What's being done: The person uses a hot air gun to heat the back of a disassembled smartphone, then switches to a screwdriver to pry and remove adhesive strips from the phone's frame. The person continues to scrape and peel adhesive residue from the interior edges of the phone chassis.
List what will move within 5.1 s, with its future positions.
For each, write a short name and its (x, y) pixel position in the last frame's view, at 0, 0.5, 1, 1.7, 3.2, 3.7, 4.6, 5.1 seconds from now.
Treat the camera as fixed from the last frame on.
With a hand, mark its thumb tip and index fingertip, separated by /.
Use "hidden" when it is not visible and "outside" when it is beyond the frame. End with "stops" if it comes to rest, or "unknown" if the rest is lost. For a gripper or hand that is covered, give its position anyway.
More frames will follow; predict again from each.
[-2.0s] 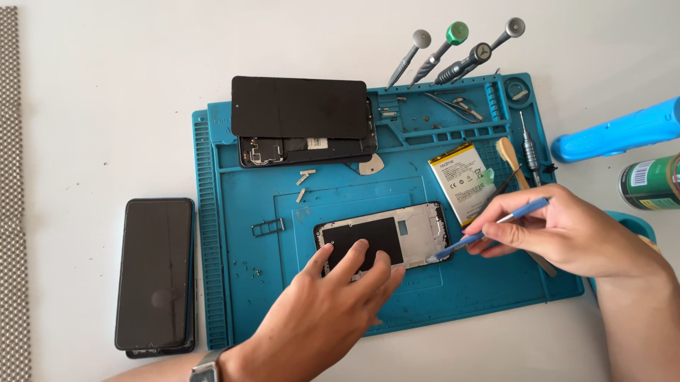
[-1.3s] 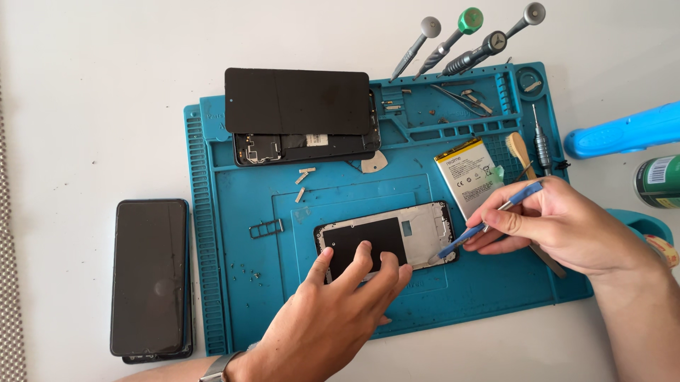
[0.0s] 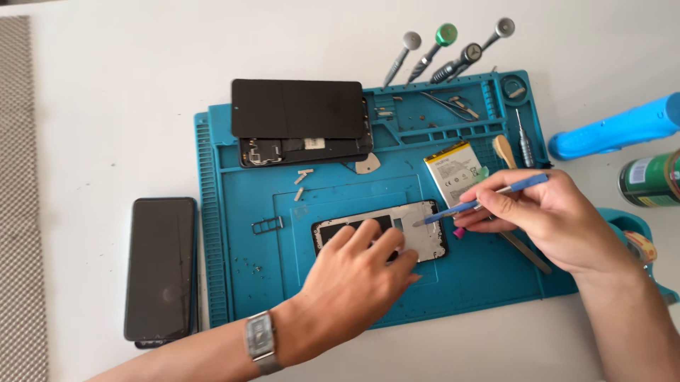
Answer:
blue-handled pry tool: (481, 201) (450, 207) (460, 209) (491, 212) (465, 232) (439, 240) (395, 244) (479, 237)
left hand: (412, 283)/(407, 258) (409, 274)/(403, 266) (306, 186)/(296, 192) (421, 351)/(411, 262) (418, 347)/(409, 271) (416, 343)/(408, 273) (412, 343)/(406, 275) (414, 344)/(409, 269)
right hand: (483, 197)/(466, 201) (455, 201)/(434, 207) (463, 204)/(441, 206) (474, 221)/(459, 208) (469, 240)/(440, 227) (438, 245)/(412, 233) (394, 248)/(369, 237) (480, 236)/(455, 226)

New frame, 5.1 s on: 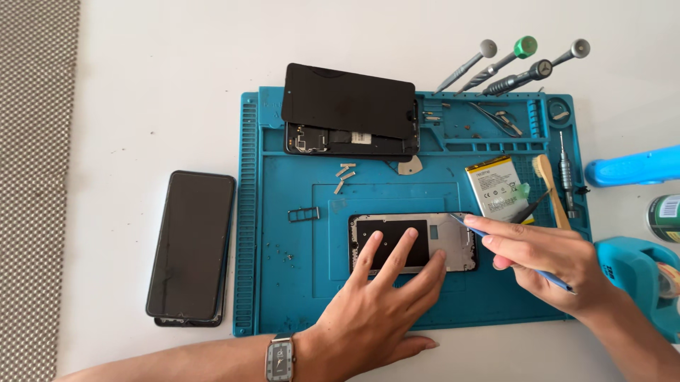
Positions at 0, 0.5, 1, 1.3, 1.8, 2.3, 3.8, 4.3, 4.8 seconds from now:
blue-handled pry tool: (510, 253) (461, 248) (435, 246) (496, 248) (504, 246) (406, 235) (497, 230) (445, 234) (403, 231)
right hand: (508, 251)/(488, 240) (459, 251)/(437, 239) (429, 249)/(411, 238) (483, 243)/(475, 237) (490, 243)/(484, 236) (401, 244)/(383, 225) (476, 225)/(471, 223) (426, 229)/(423, 225) (388, 232)/(384, 222)

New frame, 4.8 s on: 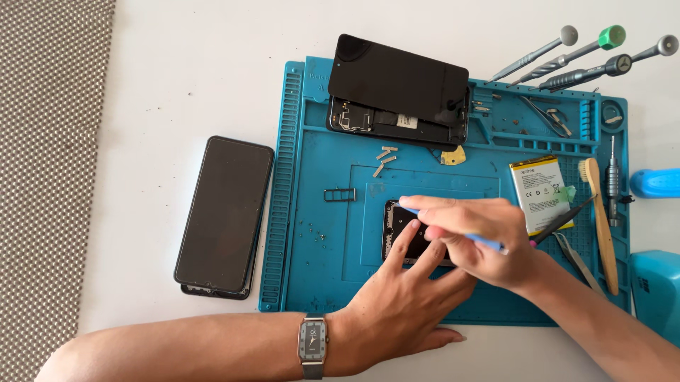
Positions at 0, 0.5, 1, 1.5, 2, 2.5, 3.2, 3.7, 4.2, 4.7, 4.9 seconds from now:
blue-handled pry tool: (453, 227) (576, 237) (551, 267) (554, 265) (548, 258) (545, 229) (607, 266) (539, 262) (657, 324) (587, 291) (592, 278)
silver and black phone chassis frame: (444, 236) (446, 237) (446, 239) (443, 237) (452, 237) (458, 247) (466, 262) (440, 264) (429, 260) stops
left hand: (455, 344)/(462, 277) (461, 352)/(469, 272) (466, 356)/(471, 269) (464, 352)/(472, 265) (472, 346)/(477, 260) (370, 262)/(428, 198) (467, 269)/(447, 258) (447, 290)/(450, 223) (455, 357)/(469, 289) (459, 361)/(467, 293) (462, 375)/(469, 292)
right hand: (435, 226)/(432, 215) (563, 233)/(552, 222) (522, 265)/(535, 239) (527, 271)/(541, 246) (523, 260)/(525, 240) (468, 295)/(501, 209) (536, 268)/(560, 245) (493, 260)/(491, 231) (614, 298)/(598, 257) (556, 273)/(571, 259) (560, 256)/(570, 248)

